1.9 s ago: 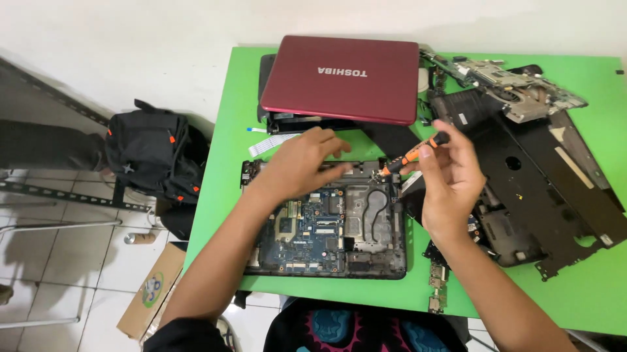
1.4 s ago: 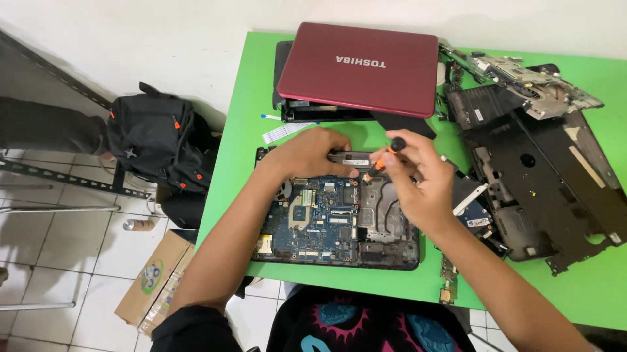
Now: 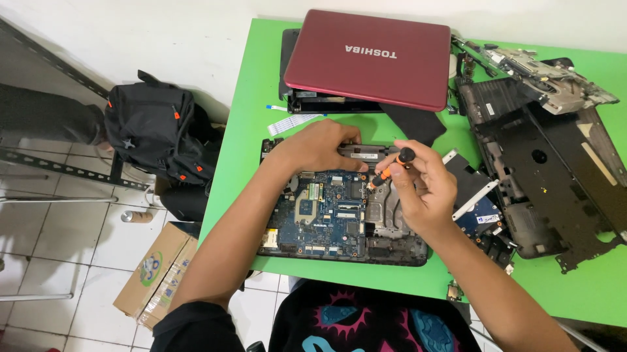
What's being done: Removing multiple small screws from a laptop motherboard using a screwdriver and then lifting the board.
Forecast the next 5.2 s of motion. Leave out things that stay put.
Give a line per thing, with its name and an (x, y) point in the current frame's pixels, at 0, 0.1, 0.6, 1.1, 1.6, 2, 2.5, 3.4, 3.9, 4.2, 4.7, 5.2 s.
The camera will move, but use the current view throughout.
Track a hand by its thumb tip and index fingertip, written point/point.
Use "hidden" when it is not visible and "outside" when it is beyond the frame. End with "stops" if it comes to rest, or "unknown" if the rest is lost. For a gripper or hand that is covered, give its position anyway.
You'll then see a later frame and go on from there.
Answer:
orange and black screwdriver: (389, 170) (390, 169) (390, 168) (388, 169) (386, 169) (381, 172) (378, 170) (379, 166) (376, 168) (378, 169) stops
left hand: (363, 168)/(357, 150) (361, 169)/(357, 150) (361, 168)/(356, 152) (362, 169)/(356, 151) (370, 167)/(370, 146) (365, 180)/(385, 171) (370, 185)/(377, 177) (373, 192)/(374, 175) (375, 186)/(372, 170) (375, 190)/(386, 176) (380, 194)/(380, 175) (375, 186)/(379, 178)
right hand: (396, 166)/(398, 143) (399, 165)/(402, 142) (397, 163)/(402, 142) (397, 163)/(400, 143) (391, 164)/(395, 142) (377, 173)/(382, 151) (373, 167)/(383, 150) (369, 170)/(381, 155) (372, 163)/(374, 148) (375, 171)/(378, 155) (375, 165)/(381, 152) (378, 164)/(387, 151)

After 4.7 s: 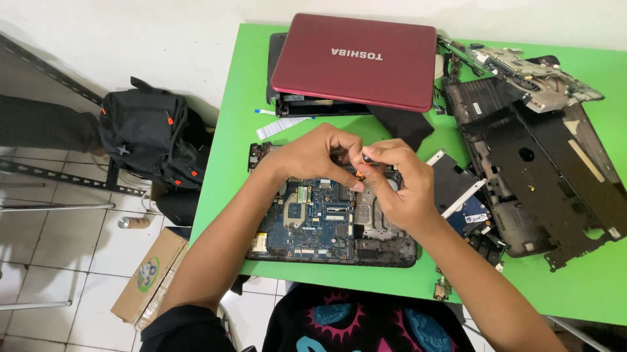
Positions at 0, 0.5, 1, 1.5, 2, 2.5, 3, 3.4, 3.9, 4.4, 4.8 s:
right hand: (358, 166)/(363, 154) (361, 166)/(370, 153) (366, 162)/(363, 150) (367, 163)/(375, 153) (365, 167)/(373, 154) (364, 168)/(372, 151) (359, 169)/(372, 150) (368, 167)/(370, 149) (370, 163)/(374, 148) (372, 165)/(375, 144) (360, 172)/(367, 150)

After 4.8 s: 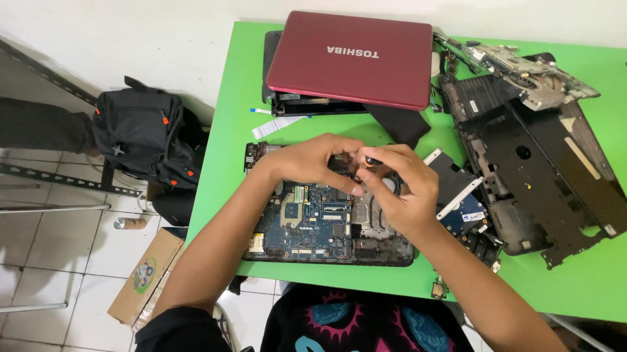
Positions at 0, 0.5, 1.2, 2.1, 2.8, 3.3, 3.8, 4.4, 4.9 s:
orange and black screwdriver: (367, 167) (364, 167) (363, 167) (392, 152) (416, 140) (416, 139) (387, 155) (335, 168) (336, 177)
left hand: (361, 193)/(367, 175) (358, 197)/(360, 178) (358, 190)/(368, 180) (363, 173)/(377, 157) (374, 144)/(378, 137) (378, 151)/(384, 141) (364, 156)/(373, 145) (321, 184)/(337, 177) (326, 195)/(339, 185)
right hand: (357, 171)/(364, 149) (356, 171)/(363, 150) (361, 171)/(369, 149) (405, 152)/(425, 131) (440, 137)/(464, 121) (439, 138)/(462, 121) (407, 143)/(412, 122) (337, 166)/(350, 143) (340, 172)/(349, 155)

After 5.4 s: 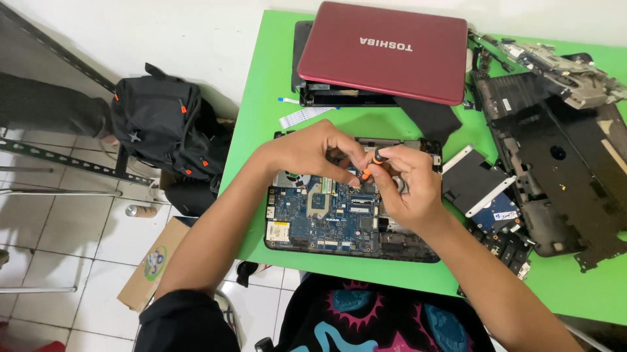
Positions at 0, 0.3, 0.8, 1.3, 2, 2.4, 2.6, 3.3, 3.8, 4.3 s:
orange and black screwdriver: (370, 168) (372, 167) (360, 169) (352, 162) (359, 164) stops
left hand: (360, 186)/(374, 175) (360, 185)/(374, 174) (356, 192)/(362, 178) (349, 186)/(356, 169) (364, 192)/(369, 176) (362, 188)/(366, 176) (367, 192)/(366, 177) (362, 186)/(367, 177) (367, 195)/(358, 173) (360, 186)/(369, 178)
right hand: (374, 165)/(382, 150) (374, 165)/(383, 150) (358, 170)/(365, 156) (352, 162)/(353, 143) (357, 161)/(362, 154) (366, 161)/(370, 155) (361, 172)/(375, 165) (361, 164)/(372, 162) stops

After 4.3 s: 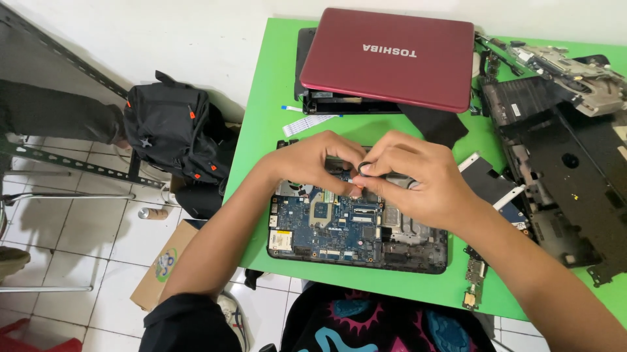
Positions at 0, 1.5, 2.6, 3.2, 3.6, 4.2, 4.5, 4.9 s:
left hand: (361, 197)/(370, 189) (366, 205)/(372, 181) (355, 211)/(377, 186) (353, 194)/(360, 184) (350, 194)/(362, 185) (355, 194)/(363, 184) (360, 197)/(370, 182) (360, 190)/(365, 179)
right hand: (359, 179)/(369, 178) (357, 175)/(361, 168) (358, 183)/(358, 180) (362, 173)/(360, 166) (363, 172)/(360, 169) (364, 169)/(359, 162) (363, 169)/(360, 160) (363, 168)/(365, 158)

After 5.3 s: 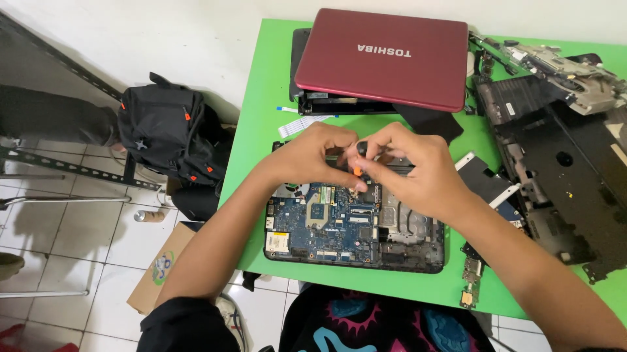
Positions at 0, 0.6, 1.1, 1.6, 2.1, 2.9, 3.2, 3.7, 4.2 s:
orange and black screwdriver: (359, 164) (426, 152) (394, 172) (411, 161) (421, 149) (416, 148) (420, 147) (423, 147) (411, 151)
small circuit card: hidden hidden hidden hidden hidden (355, 181) (355, 181) (355, 181) (336, 185)
left hand: (363, 188)/(356, 171) (366, 189)/(365, 175) (359, 182)/(363, 179) (364, 176)/(365, 183) (363, 175)/(367, 176) (381, 162)/(384, 160) (381, 160)/(385, 154) (377, 154)/(387, 144) (338, 201)/(342, 182)
right hand: (361, 162)/(370, 156) (459, 139)/(460, 121) (413, 169)/(427, 156) (440, 151)/(453, 142) (457, 138)/(467, 132) (447, 140)/(454, 135) (453, 140)/(461, 133) (459, 137)/(468, 128) (432, 132)/(449, 121)

